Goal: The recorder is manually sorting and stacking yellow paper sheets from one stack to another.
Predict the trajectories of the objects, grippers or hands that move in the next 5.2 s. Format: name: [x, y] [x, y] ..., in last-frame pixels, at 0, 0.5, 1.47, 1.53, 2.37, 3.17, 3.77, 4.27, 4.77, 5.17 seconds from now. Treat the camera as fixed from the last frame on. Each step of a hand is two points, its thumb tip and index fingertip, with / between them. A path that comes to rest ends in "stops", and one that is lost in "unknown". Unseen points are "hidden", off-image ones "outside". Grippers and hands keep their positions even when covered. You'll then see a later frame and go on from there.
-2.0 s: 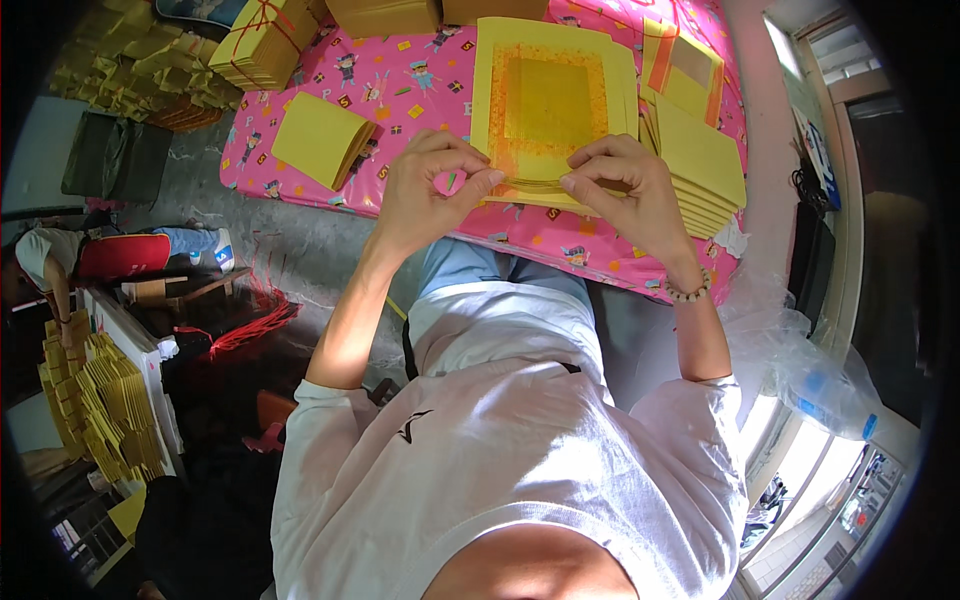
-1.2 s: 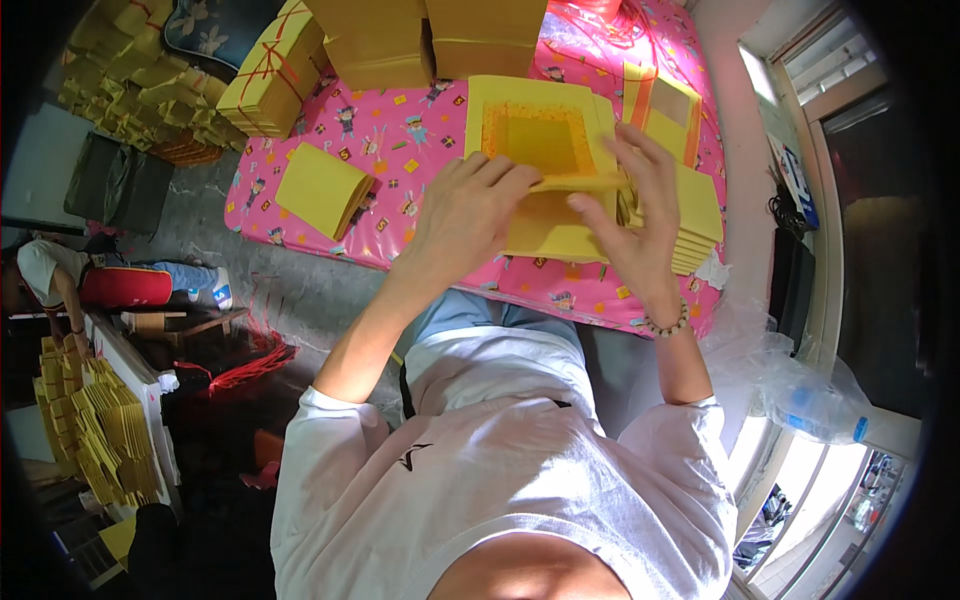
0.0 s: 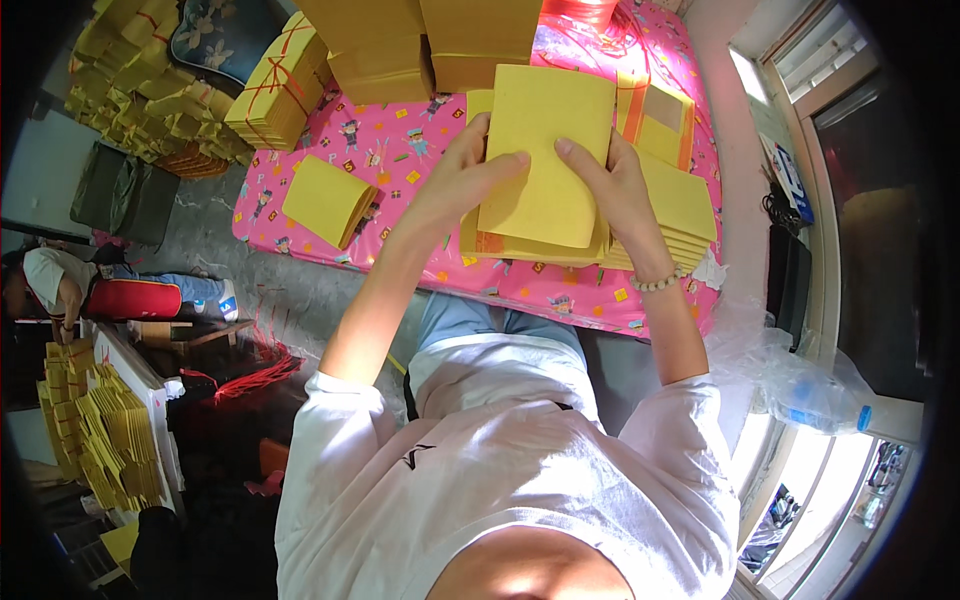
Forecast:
bunch of yellow paper sheets with gold and orange print: [547, 156] [549, 164] [551, 167] [552, 165] [562, 159] [565, 162] [550, 157] [552, 167] [543, 189] [525, 195]
right hand: [559, 145]/[561, 124] [567, 141]/[557, 137] [570, 143]/[559, 138] [570, 144]/[560, 135] [572, 172]/[582, 138] [573, 173]/[574, 147] [567, 133]/[555, 127] [580, 140]/[564, 138] [591, 133]/[578, 138] [582, 155]/[571, 169]

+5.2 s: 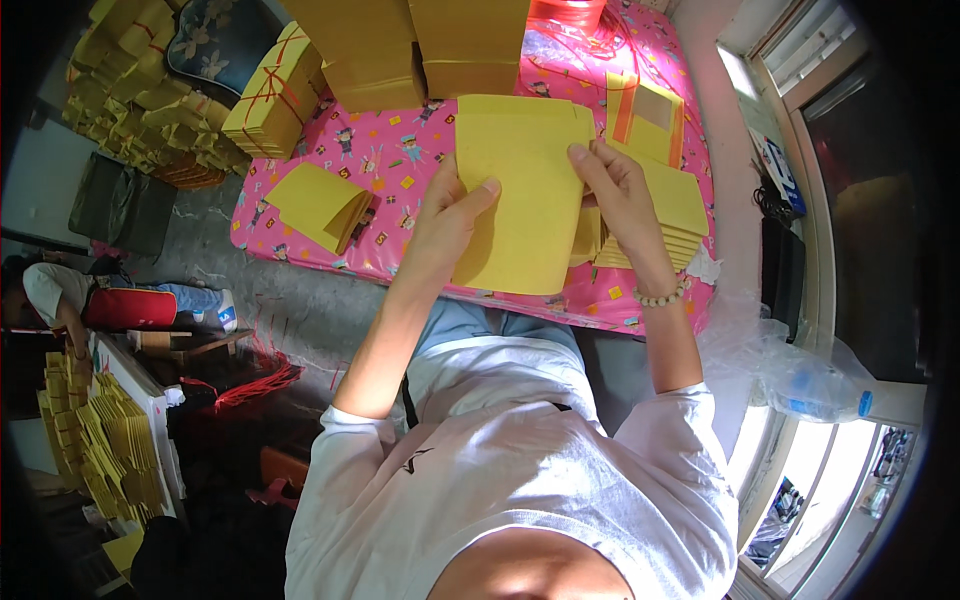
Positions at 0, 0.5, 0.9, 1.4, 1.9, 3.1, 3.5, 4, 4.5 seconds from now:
bunch of yellow paper sheets with gold and orange print: [518, 195] [516, 200] [514, 184] [506, 172] [486, 167] [304, 140] [308, 190] [323, 198] [329, 200]
left hand: [500, 180]/[497, 143] [492, 178]/[491, 142] [486, 163]/[488, 132] [485, 149]/[489, 134] [463, 161]/[456, 132] [268, 149]/[275, 132] [286, 197]/[290, 189] [306, 202]/[302, 193] [308, 205]/[295, 205]
right hand: [572, 153]/[562, 168] [551, 195]/[542, 199] [544, 202]/[540, 212] [549, 215]/[544, 222] [549, 210]/[546, 213] [371, 214]/[355, 185] [385, 256]/[356, 227] [422, 201]/[407, 181] [567, 198]/[556, 184]

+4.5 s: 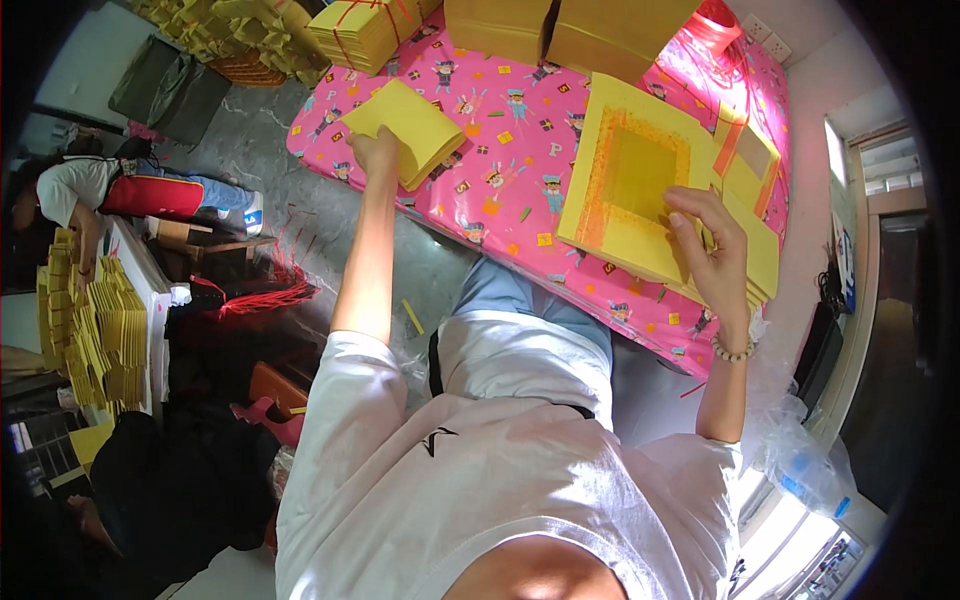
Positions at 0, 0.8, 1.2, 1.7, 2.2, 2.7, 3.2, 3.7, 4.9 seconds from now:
left hand: [378, 129]/[363, 125] [381, 130]/[338, 139] [385, 146]/[357, 144] [389, 147]/[367, 138] [393, 150]/[370, 140] [395, 153]/[363, 145] [545, 210]/[543, 179] [578, 247]/[580, 226] [582, 226]/[573, 219]
right hand: [679, 217]/[673, 199] [611, 256]/[602, 228] [455, 141]/[473, 112] [431, 154]/[452, 122] [432, 152]/[450, 118] [434, 191]/[456, 142] [642, 260]/[649, 233] [649, 270]/[659, 248] [652, 250]/[654, 249]

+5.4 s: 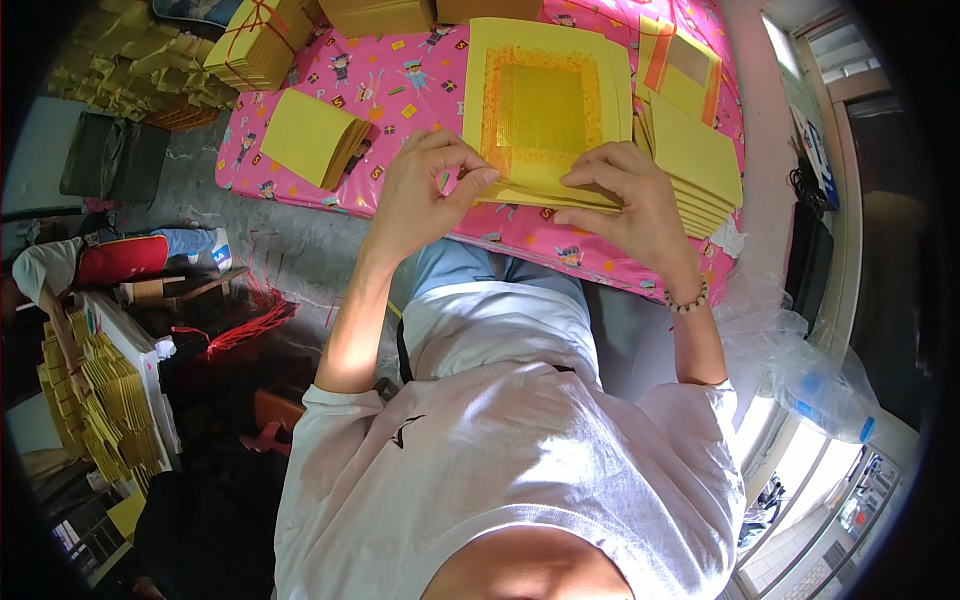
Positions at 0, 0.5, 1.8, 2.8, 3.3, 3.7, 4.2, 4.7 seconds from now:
bunch of yellow paper sheets with gold and orange print: [545, 109] [544, 112] [547, 100] [558, 90] [563, 88] [564, 93] [571, 94] [578, 107]
left hand: [490, 178]/[483, 171] [498, 201]/[489, 176] [527, 165]/[532, 141] [512, 102]/[478, 50] [544, 77]/[542, 50] [543, 69]/[547, 57] [552, 73]/[548, 52] [552, 108]/[539, 67]
right hand: [570, 204]/[583, 183] [579, 200]/[583, 182] [580, 178]/[592, 158] [549, 137]/[569, 78] [581, 70]/[578, 54] [588, 61]/[575, 59] [583, 82]/[591, 58] [585, 118]/[598, 84]

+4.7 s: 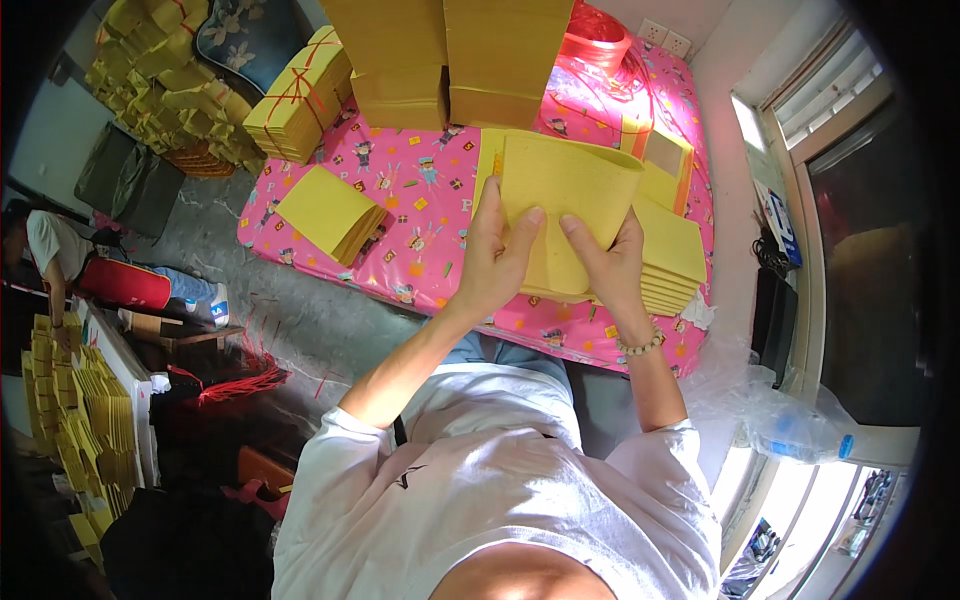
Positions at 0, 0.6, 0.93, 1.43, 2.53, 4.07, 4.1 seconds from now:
bunch of yellow paper sheets with gold and orange print: [562, 207] [538, 203] [532, 202] [536, 223] [493, 221] [310, 217] [310, 214]
left hand: [541, 210]/[533, 176] [517, 177]/[523, 161] [511, 175]/[517, 169] [513, 197]/[514, 173] [472, 197]/[472, 166] [291, 226]/[296, 212] [288, 223]/[293, 210]
right hand: [567, 218]/[578, 188] [559, 165]/[551, 174] [555, 157]/[545, 170] [573, 158]/[561, 174] [523, 227]/[517, 228] [381, 175]/[386, 177] [376, 175]/[382, 176]

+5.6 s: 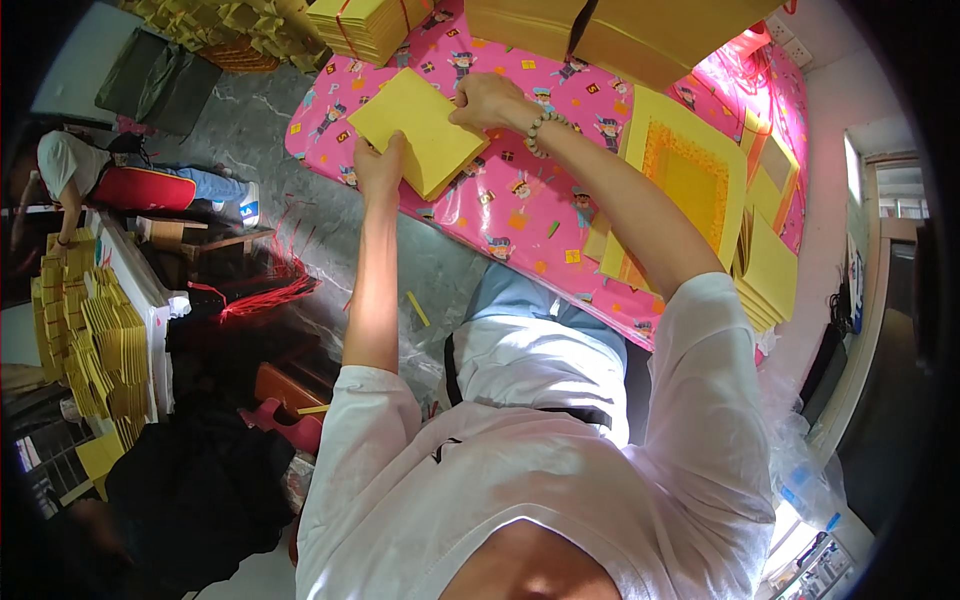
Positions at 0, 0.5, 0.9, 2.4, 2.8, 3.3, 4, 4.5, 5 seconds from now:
bunch of yellow paper sheets with gold and orange print: [679, 187] [679, 187] [679, 187] [661, 186] [661, 188] [661, 185] [663, 188] [678, 156] [659, 153]
left hand: [398, 133]/[386, 125] [405, 127]/[346, 102] [420, 108]/[370, 90] [609, 283]/[622, 248] [607, 277]/[615, 252] [614, 261]/[612, 250] [630, 269]/[626, 253] [652, 208]/[674, 192] [651, 199]/[658, 165]
right hand: [454, 122]/[468, 112] [456, 122]/[467, 112] [479, 148]/[466, 107] [662, 299]/[679, 267] [668, 284]/[668, 280] [671, 271]/[674, 274] [675, 273]/[679, 271] [768, 237]/[792, 214] [697, 234]/[725, 159]

